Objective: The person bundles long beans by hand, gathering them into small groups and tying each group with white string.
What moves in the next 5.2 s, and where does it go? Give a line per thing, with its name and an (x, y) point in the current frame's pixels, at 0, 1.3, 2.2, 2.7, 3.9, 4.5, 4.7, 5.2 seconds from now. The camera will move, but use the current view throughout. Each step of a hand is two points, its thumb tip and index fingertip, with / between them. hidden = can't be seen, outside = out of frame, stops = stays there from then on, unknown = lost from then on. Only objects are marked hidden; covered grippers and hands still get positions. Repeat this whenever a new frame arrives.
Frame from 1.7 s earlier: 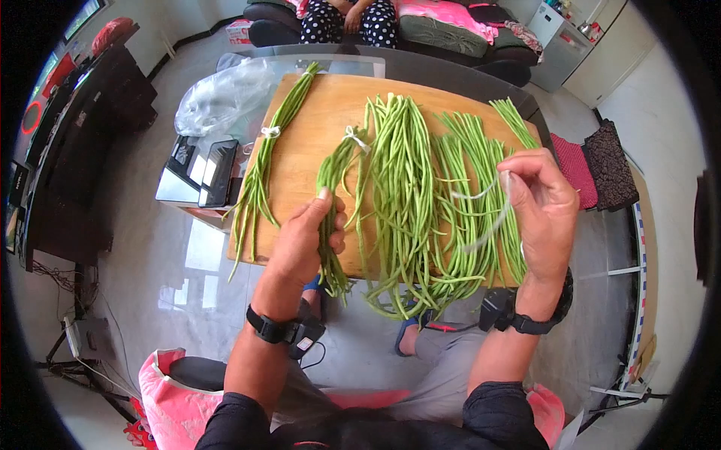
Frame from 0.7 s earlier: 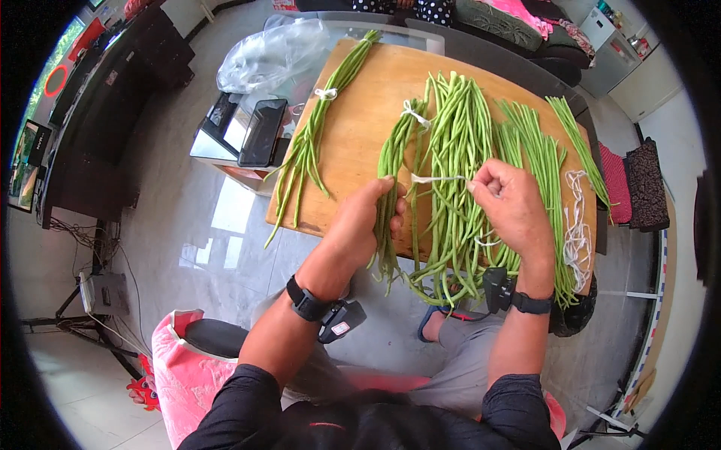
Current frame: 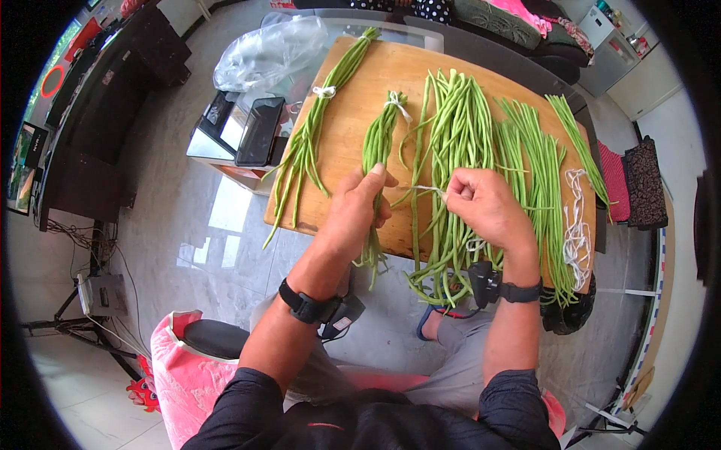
tied bundle of long beans: (373, 171) (400, 182) (392, 173) (393, 177) (389, 172) (394, 172) (396, 175) (399, 169)
white string: (430, 189) (415, 183) (367, 173) (398, 188) (363, 164) (394, 171) (396, 175) (402, 174)
left hand: (379, 167)/(394, 186) (409, 189)/(408, 215) (386, 167)/(408, 191) (382, 155)/(409, 186) (379, 160)/(399, 191) (378, 158)/(407, 190) (380, 160)/(406, 196) (386, 158)/(405, 189)
right hand: (450, 198)/(457, 203) (432, 145)/(425, 148) (458, 142)/(443, 141) (402, 178)/(397, 184) (508, 151)/(463, 130) (405, 181)/(389, 166) (404, 183)/(393, 185) (415, 178)/(415, 182)

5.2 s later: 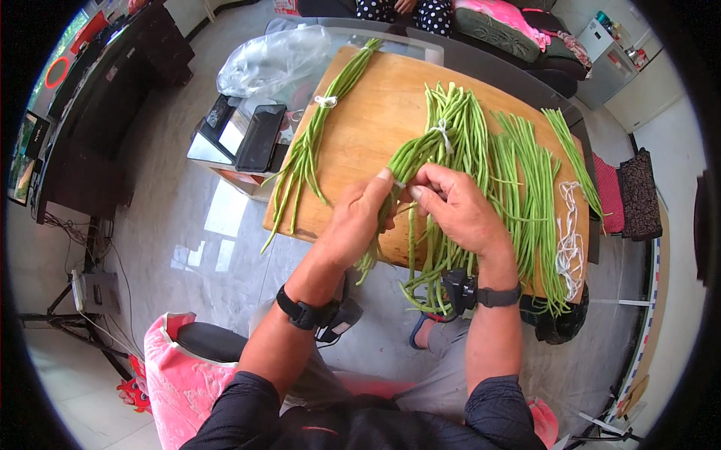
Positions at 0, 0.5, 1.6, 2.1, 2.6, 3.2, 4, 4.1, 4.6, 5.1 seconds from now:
tied bundle of long beans: (398, 180) (391, 182) (397, 188) (396, 185) (404, 184) (392, 180) (387, 167) (387, 166) (388, 187) (397, 206)
white string: (400, 184) (390, 191) (394, 184) (396, 179) (401, 183) (379, 186) (390, 188) (391, 189) (398, 190) (403, 206)
left hand: (386, 169)/(403, 200) (397, 202)/(379, 200) (399, 210)/(378, 197) (380, 204)/(386, 193) (372, 193)/(384, 186) (372, 189)/(372, 181) (376, 194)/(394, 178) (376, 195)/(395, 181) (382, 191)/(392, 183) (389, 204)/(398, 197)
right hand: (413, 189)/(412, 193) (393, 181)/(406, 195) (398, 184)/(405, 199) (404, 181)/(415, 190) (404, 186)/(412, 195) (379, 190)/(396, 197) (395, 192)/(405, 179) (400, 194)/(403, 176) (402, 188)/(403, 182) (400, 181)/(399, 176)

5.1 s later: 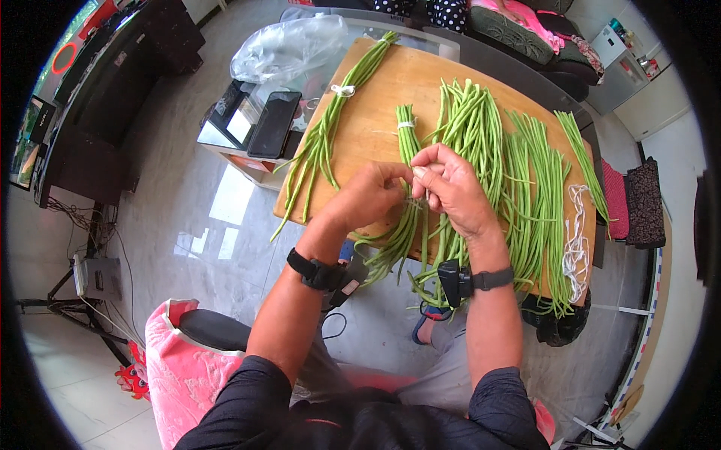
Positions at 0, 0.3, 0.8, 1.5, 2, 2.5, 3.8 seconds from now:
tied bundle of long beans: (412, 198) (410, 201) (410, 198) (403, 191) (412, 199) (417, 201) (397, 186)
white string: (418, 198) (424, 189) (424, 197) (415, 197) (415, 193) (421, 197) (420, 182)
left hand: (403, 195)/(413, 189) (402, 189)/(412, 187) (388, 189)/(395, 173) (388, 181)/(400, 173) (402, 183)/(407, 177) (413, 192)/(409, 183) (388, 167)/(389, 174)
right hand: (418, 172)/(416, 167) (420, 168)/(419, 162) (473, 191)/(471, 188) (455, 201)/(451, 198) (422, 162)/(416, 159) (420, 159)/(414, 157) (480, 167)/(475, 161)

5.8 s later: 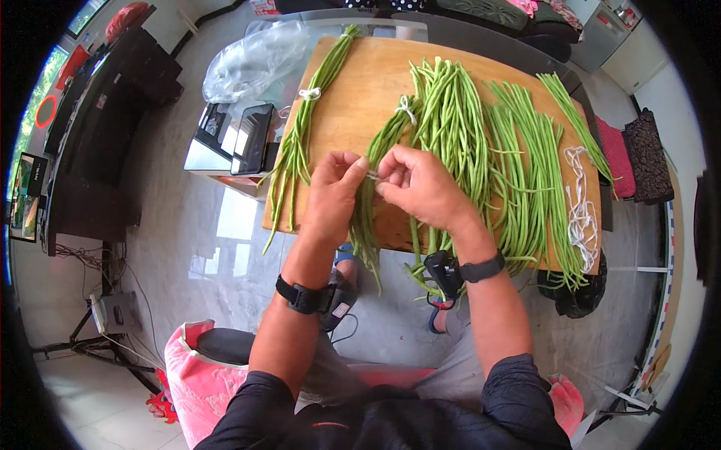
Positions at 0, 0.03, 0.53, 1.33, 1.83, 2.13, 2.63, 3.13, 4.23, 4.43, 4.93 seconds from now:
tied bundle of long beans: (367, 182) (367, 182) (372, 187) (388, 190) (389, 198) (381, 204) stops
white string: (373, 177) (374, 177) (375, 178) (398, 178) (409, 187) (375, 166) (369, 173) (372, 177) (373, 182) (373, 182) (383, 183)
left hand: (361, 157)/(359, 159) (361, 157)/(359, 160) (368, 165)/(364, 164) (386, 181)/(382, 176) (395, 184)/(390, 181) (394, 178)/(392, 171) (387, 177)/(384, 176) (384, 180)/(380, 177) (383, 176)/(377, 174) (383, 175)/(376, 174) (381, 185)/(374, 173)
right hand: (382, 186)/(384, 181) (381, 186)/(384, 181) (384, 178)/(389, 182) (412, 165)/(407, 166) (399, 153)/(398, 153) (392, 157)/(380, 150) (394, 180)/(397, 173) (393, 180)/(392, 180) stops

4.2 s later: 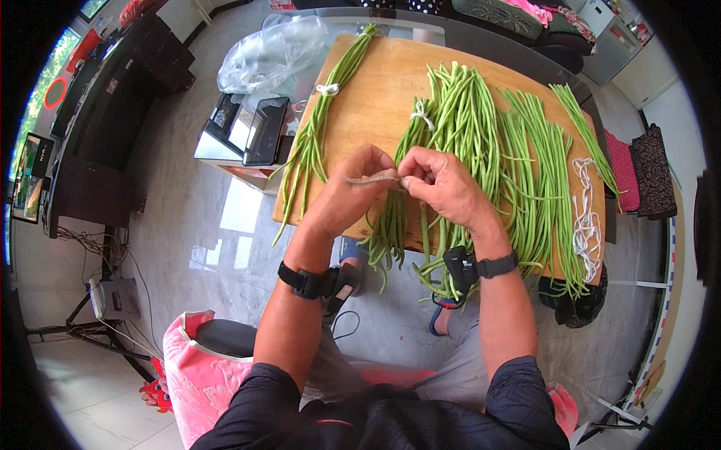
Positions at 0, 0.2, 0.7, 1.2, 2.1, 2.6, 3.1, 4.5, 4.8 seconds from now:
tied bundle of long beans: (395, 196) (395, 195) (396, 197) (395, 201) (395, 202) (394, 202) (392, 194) (462, 162) (457, 91)
white string: (388, 180) (387, 179) (397, 182) (397, 192) (399, 195) (397, 193) (395, 192) (466, 168) (477, 83)
left hand: (398, 175)/(392, 173) (398, 173)/(391, 172) (395, 183)/(388, 171) (390, 180)/(385, 167) (390, 185)/(390, 173) (387, 183)/(387, 177) (372, 178)/(373, 171) (441, 215)/(441, 197) (405, 176)/(407, 170)
right hand: (404, 181)/(407, 183) (405, 181)/(407, 181) (406, 183)/(408, 180) (404, 185)/(409, 182) (404, 181)/(411, 176) (403, 181)/(413, 177) (412, 201)/(421, 194) (465, 136)/(464, 113) (462, 45)/(470, 28)

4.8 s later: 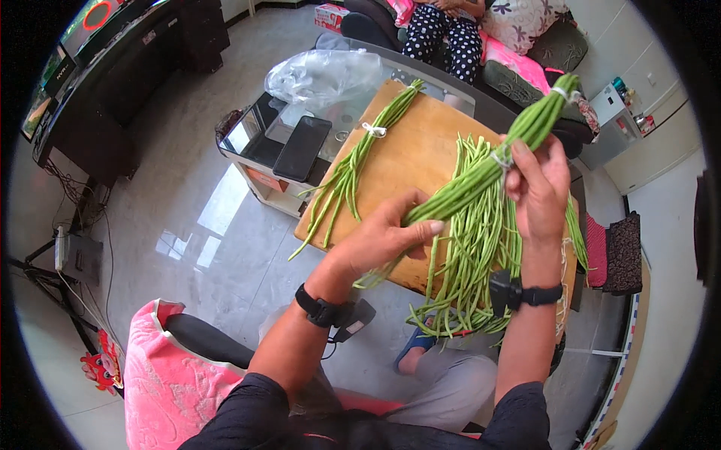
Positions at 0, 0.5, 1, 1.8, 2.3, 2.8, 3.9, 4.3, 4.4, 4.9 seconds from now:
tied bundle of long beans: (491, 169) (384, 151) (379, 159) stops
white string: (501, 162) (408, 121) stops
single long bean: hidden hidden hidden hidden hidden hidden (474, 212) (428, 212) (434, 212) (487, 248)
left hand: (442, 229)/(437, 223) (370, 194)/(362, 163) (405, 217)/(405, 199) (446, 243)/(449, 218) (457, 253)/(456, 232) (452, 249)/(448, 233) (447, 195)/(452, 199) (422, 173)/(442, 175) (432, 178)/(455, 188) (487, 240)/(485, 276)
right hand: (517, 141)/(522, 126) (426, 129)/(429, 129) (521, 187)/(507, 176) (521, 232)/(521, 228) (485, 219)/(500, 212) (485, 210)/(496, 213) (482, 216)/(476, 223) (439, 255)/(439, 264) (439, 263)/(436, 265) (511, 219)/(501, 221)

